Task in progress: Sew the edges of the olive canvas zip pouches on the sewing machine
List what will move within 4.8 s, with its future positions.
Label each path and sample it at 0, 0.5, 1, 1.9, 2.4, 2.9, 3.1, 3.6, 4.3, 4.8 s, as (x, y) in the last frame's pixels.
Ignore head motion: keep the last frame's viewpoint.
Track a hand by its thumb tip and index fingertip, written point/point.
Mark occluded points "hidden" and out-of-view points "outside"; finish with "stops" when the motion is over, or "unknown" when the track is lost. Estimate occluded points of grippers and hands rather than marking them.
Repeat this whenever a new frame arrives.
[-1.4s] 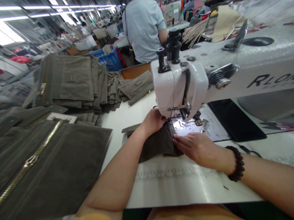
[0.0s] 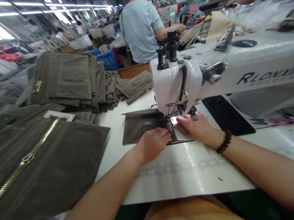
olive canvas zip pouch: (146, 126) (146, 127) (146, 128) (147, 128) (148, 128) (148, 128) (147, 129) (148, 126) (145, 115) (144, 113)
left hand: (170, 139)/(169, 137) (170, 138)/(173, 138) (172, 140)/(171, 141) (172, 139)/(174, 138) (174, 142)/(174, 141) (171, 141)/(174, 141) (173, 142)/(173, 142) (170, 140)/(173, 139) (165, 128)/(168, 126) (164, 123)/(167, 122)
right hand: (177, 124)/(181, 123) (179, 139)/(178, 138) (177, 141)/(180, 142) (181, 146)/(178, 143) (185, 147)/(186, 145) (179, 142)/(178, 140) (179, 141)/(181, 142) (181, 143)/(177, 138) (176, 137)/(173, 131) (176, 137)/(173, 131)

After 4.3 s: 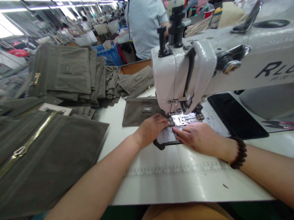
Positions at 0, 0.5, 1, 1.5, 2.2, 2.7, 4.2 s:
olive canvas zip pouch: (146, 112) (144, 110) (150, 132) (159, 162) (160, 150) (155, 156) (164, 164)
right hand: (177, 136)/(174, 130) (177, 137)/(174, 130) (179, 138)/(174, 131) (184, 138)/(174, 132) (200, 194)/(191, 181) (180, 146)/(177, 130) (199, 204)/(190, 168)

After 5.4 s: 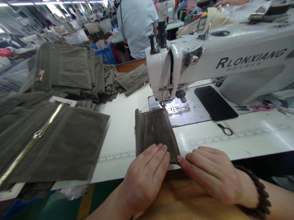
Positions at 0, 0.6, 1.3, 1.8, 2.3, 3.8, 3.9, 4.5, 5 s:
olive canvas zip pouch: (155, 136) (155, 127) (152, 113) (149, 104) (147, 98) (144, 111) (142, 115) (147, 126) (147, 126)
left hand: (164, 167)/(170, 156) (167, 154)/(172, 149) (162, 130)/(165, 129) (158, 120)/(162, 118) (157, 114)/(161, 112) (170, 125)/(172, 121) (168, 134)/(170, 121) (169, 132)/(171, 125) (170, 133)/(172, 130)
right hand: (189, 167)/(181, 164) (179, 150)/(179, 157) (174, 131)/(173, 133) (171, 122)/(167, 119) (171, 121)/(168, 120) (176, 122)/(173, 123) (176, 121)/(172, 122) (177, 126)/(173, 127) (179, 134)/(180, 136)

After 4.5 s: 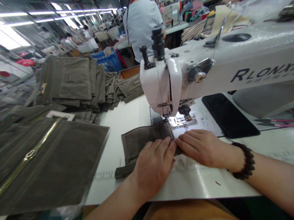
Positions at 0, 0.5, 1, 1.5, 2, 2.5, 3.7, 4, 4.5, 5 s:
olive canvas zip pouch: (146, 144) (146, 144) (146, 135) (144, 127) (144, 125) (143, 124) (143, 121) stops
metal swing-away seam guide: (181, 121) (181, 121) (181, 121) (181, 121) (179, 124) (188, 132) hidden hidden hidden hidden
left hand: (172, 154)/(174, 143) (172, 156)/(176, 150) (166, 145)/(170, 141) (164, 134)/(167, 132) unknown
right hand: (181, 148)/(177, 145) (183, 157)/(185, 157) (178, 144)/(181, 148) (174, 131)/(178, 135) (179, 128)/(176, 120) (182, 134)/(182, 131) (176, 128)/(172, 128) (175, 125)/(172, 125) (175, 125)/(171, 125) (174, 127)/(172, 128)

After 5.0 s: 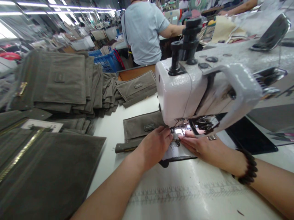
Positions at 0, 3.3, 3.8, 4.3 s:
olive canvas zip pouch: (146, 130) (136, 100) stops
olive canvas zip pouch: (39, 172) (151, 191) (160, 208) outside
left hand: (170, 142)/(174, 140) outside outside/(152, 184) outside/(140, 212)

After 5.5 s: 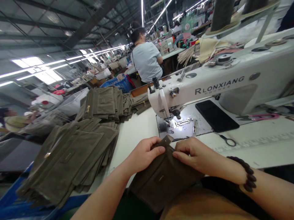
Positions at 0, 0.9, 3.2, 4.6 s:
olive canvas zip pouch: (163, 174) (161, 170) (161, 141) (158, 137)
left hand: (166, 149)/(166, 149) (166, 146)/(164, 147) (165, 120)/(166, 116) (164, 120)/(167, 119)
right hand: (174, 154)/(185, 162) (177, 155)/(185, 161) (179, 138)/(174, 137) (175, 139)/(170, 138)

